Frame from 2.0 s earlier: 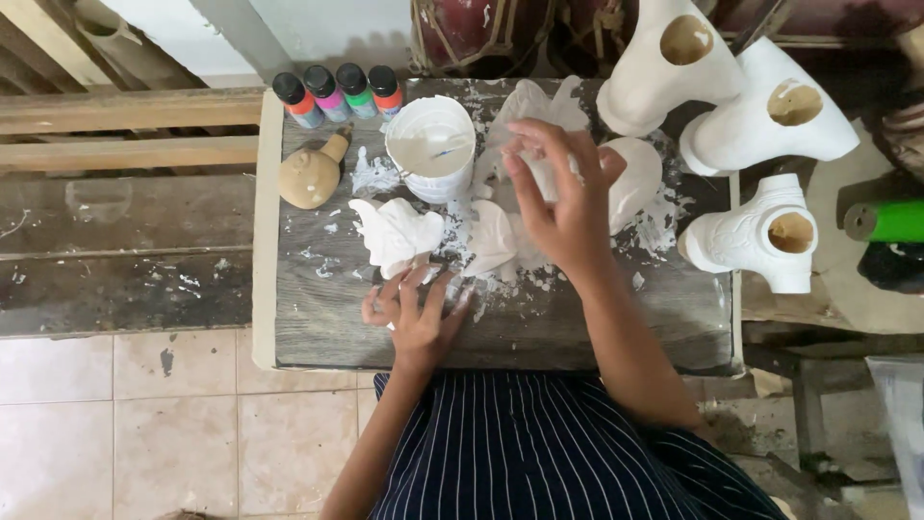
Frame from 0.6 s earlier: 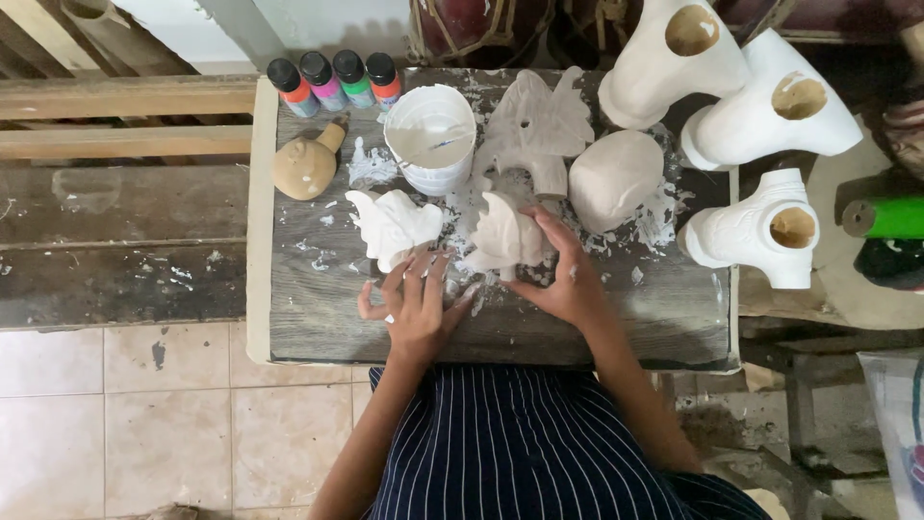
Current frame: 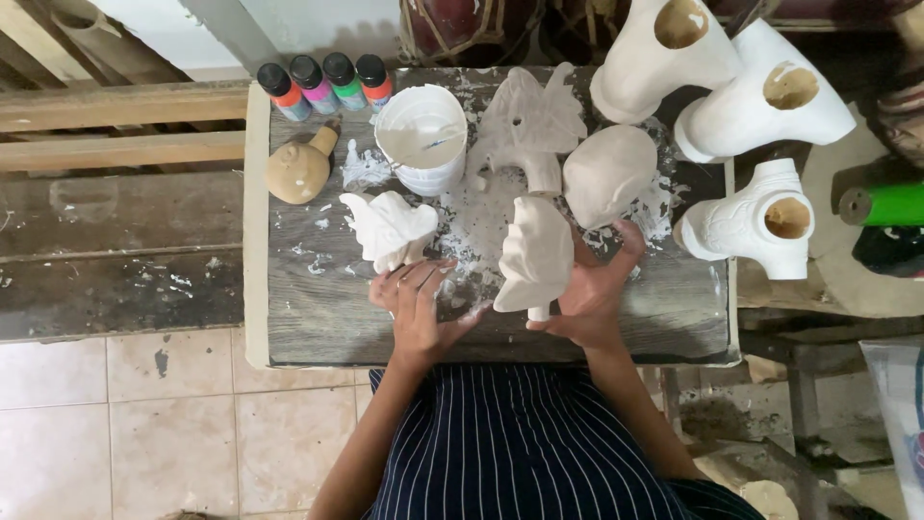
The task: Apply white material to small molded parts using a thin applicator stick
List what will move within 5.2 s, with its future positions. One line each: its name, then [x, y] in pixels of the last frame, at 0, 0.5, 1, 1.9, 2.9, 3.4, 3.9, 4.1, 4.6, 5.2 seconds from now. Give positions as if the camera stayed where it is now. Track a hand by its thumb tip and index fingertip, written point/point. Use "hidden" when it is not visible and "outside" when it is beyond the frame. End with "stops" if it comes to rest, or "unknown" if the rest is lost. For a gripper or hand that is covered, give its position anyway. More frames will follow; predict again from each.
white molded puppet head with pointed crest: [534, 257] [597, 275] [638, 268] [634, 248] stops
left hand: [487, 302]/[451, 267] [503, 303]/[474, 275] [571, 319]/[570, 276] [572, 310]/[567, 266] [496, 302]/[489, 303] [488, 293]/[494, 287] [494, 283]/[497, 277] [480, 271]/[492, 258] [416, 273]/[422, 257] [321, 250]/[299, 217]
right hand: [525, 327]/[624, 220] [564, 320]/[668, 296] [592, 291]/[692, 286] [602, 272]/[696, 251] [509, 271]/[512, 268] [513, 265]/[512, 268] [535, 253]/[512, 242] [545, 254]/[510, 241] [455, 271]/[465, 209] [415, 281]/[407, 200]

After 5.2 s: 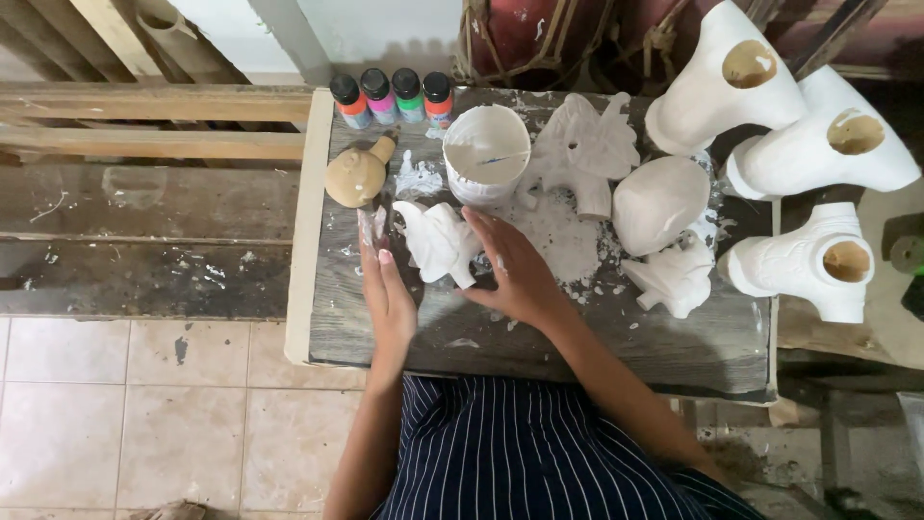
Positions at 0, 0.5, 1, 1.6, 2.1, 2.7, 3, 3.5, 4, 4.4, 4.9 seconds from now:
white molded puppet head with ornate curled crown: [437, 241] [470, 257] [560, 282] [589, 263] [573, 254] [535, 253] [551, 247] stops
left hand: [380, 254]/[361, 220] [385, 263]/[372, 230] [449, 304]/[442, 250] [455, 292]/[446, 256] [464, 288]/[448, 253] [471, 288]/[453, 257] [471, 288]/[453, 258] [484, 290]/[463, 256] [498, 283]/[474, 245] [499, 287]/[477, 244] [508, 260]/[498, 226]
right hand: [459, 291]/[464, 213] [479, 314]/[514, 228] [642, 320]/[570, 281] [659, 314]/[567, 285] [643, 299]/[558, 282] [598, 255]/[543, 286] [626, 267]/[562, 292] [590, 331]/[607, 294] [569, 309]/[622, 258] [561, 311]/[613, 262] [558, 303]/[608, 254]

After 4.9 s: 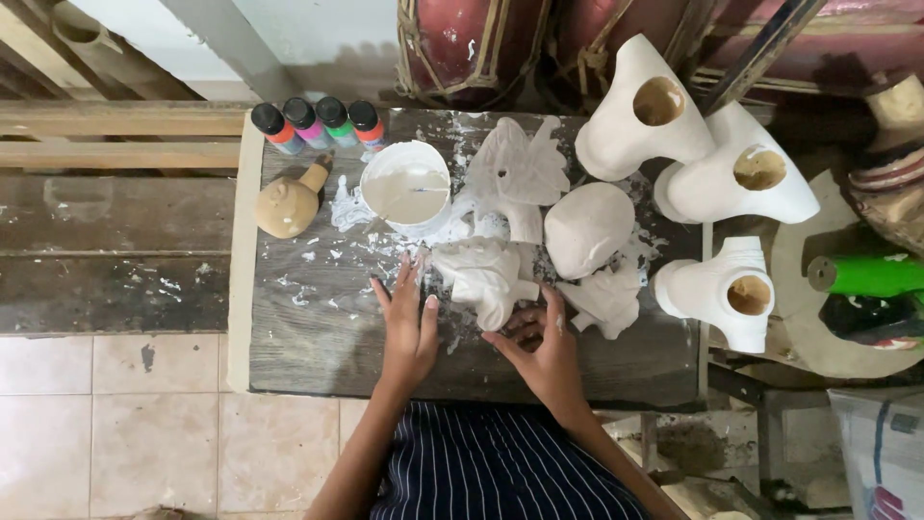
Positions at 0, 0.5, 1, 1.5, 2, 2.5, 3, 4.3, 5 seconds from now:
white molded puppet head with ornate curled crown: [484, 277] [473, 277] [470, 273] stops
thin white applicator stick: [429, 189] [429, 189] [429, 189] [422, 187] [411, 172] [551, 228] [544, 267] [535, 301] [537, 312]
left hand: [434, 295]/[425, 259] [418, 290]/[405, 257] [418, 285]/[405, 264] [420, 290]/[403, 268] stops
right hand: [486, 333]/[538, 281] [490, 325]/[535, 272] [503, 327]/[522, 273] [428, 194]/[428, 178] [406, 175]/[410, 172] [565, 224]/[555, 220] [558, 269]/[549, 270] [549, 305]/[539, 303] [553, 318]/[541, 314]

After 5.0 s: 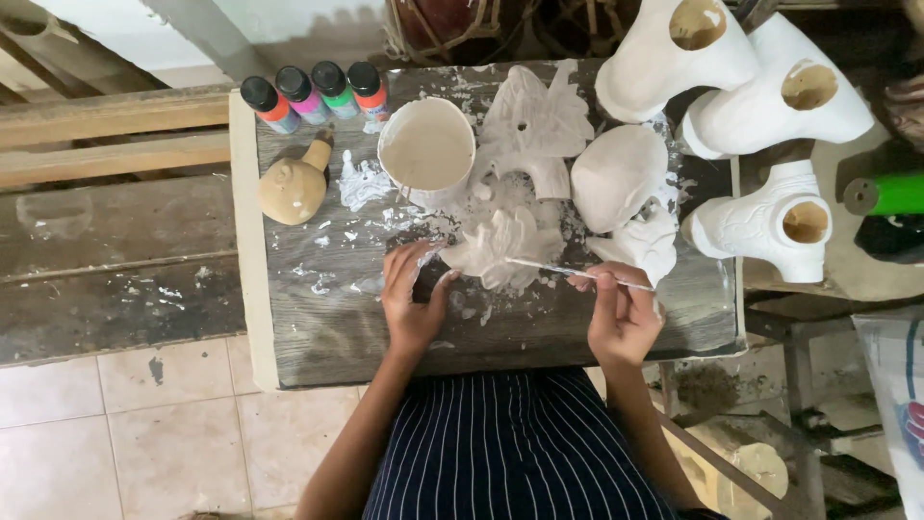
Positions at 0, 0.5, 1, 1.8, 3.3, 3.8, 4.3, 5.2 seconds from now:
thin white applicator stick: [580, 273] [588, 285] [571, 289] [596, 294] [591, 302] [559, 312] [558, 309] [563, 300]
right hand: [606, 276]/[591, 273] [616, 292]/[601, 289] [593, 294]/[580, 293] [623, 301]/[606, 297] [611, 307]/[596, 307] [575, 313]/[565, 313] [576, 314]/[563, 312] [583, 308]/[568, 304]

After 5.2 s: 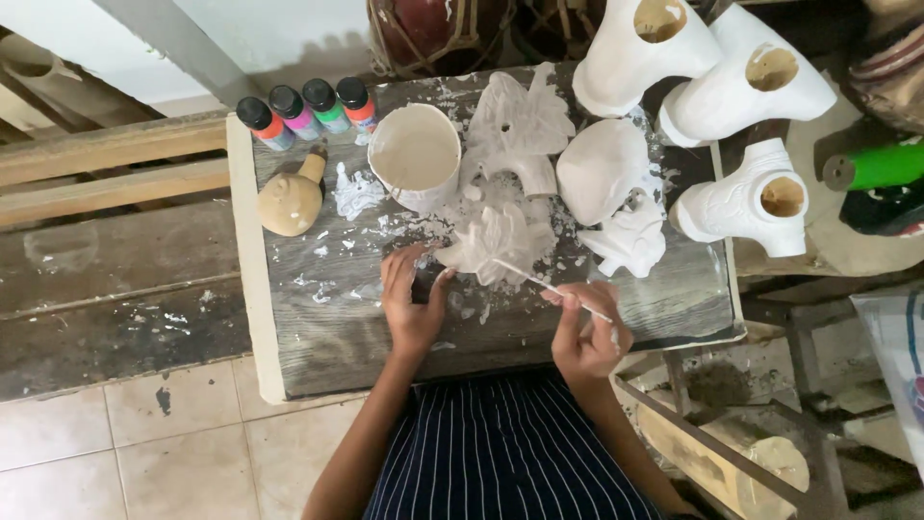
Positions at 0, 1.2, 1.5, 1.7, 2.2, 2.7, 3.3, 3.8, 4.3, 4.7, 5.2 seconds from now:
thin white applicator stick: [553, 289] [567, 292] [570, 296] [551, 303] [549, 308] [557, 307] [571, 299] [579, 292] [578, 278] [563, 279] [553, 280]
right hand: [571, 292]/[557, 290] [584, 294]/[573, 296] [587, 296]/[572, 296] [569, 303]/[558, 305] [563, 307]/[553, 312] [576, 308]/[562, 313] [584, 295]/[572, 301] [598, 295]/[587, 299] [596, 278]/[584, 282] [578, 279]/[568, 280] [569, 279]/[559, 281]

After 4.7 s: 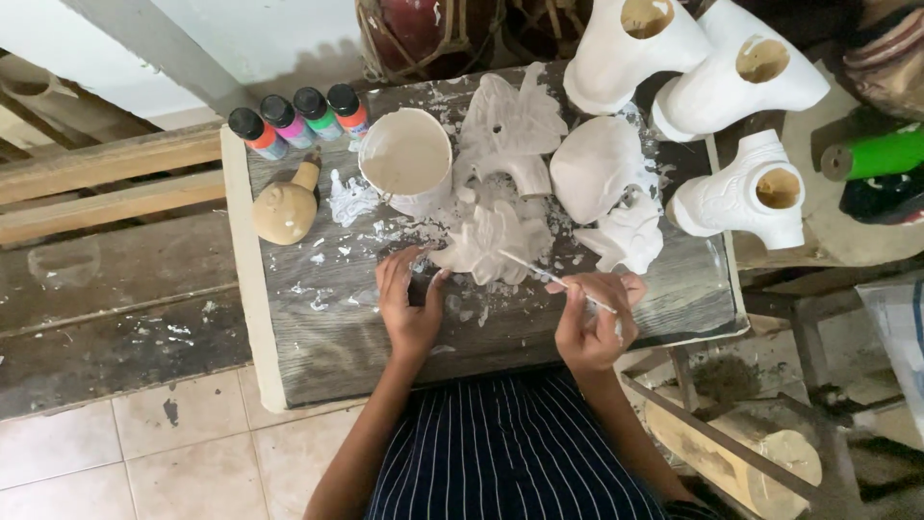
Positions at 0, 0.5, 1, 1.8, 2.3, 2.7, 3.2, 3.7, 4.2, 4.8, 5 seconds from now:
thin white applicator stick: [559, 280] [549, 281] [557, 260] [562, 243] [556, 228] [540, 237] [530, 227] [552, 244] [553, 233] [564, 247] [553, 260]
right hand: [574, 280]/[564, 280] [565, 280]/[556, 282] [578, 262]/[570, 267] [581, 245]/[571, 250] [577, 226]/[571, 232] [551, 229]/[544, 236] [540, 221]/[534, 227] [569, 239]/[564, 245] [569, 226]/[561, 234] [587, 249]/[577, 248] [570, 259]/[563, 260]

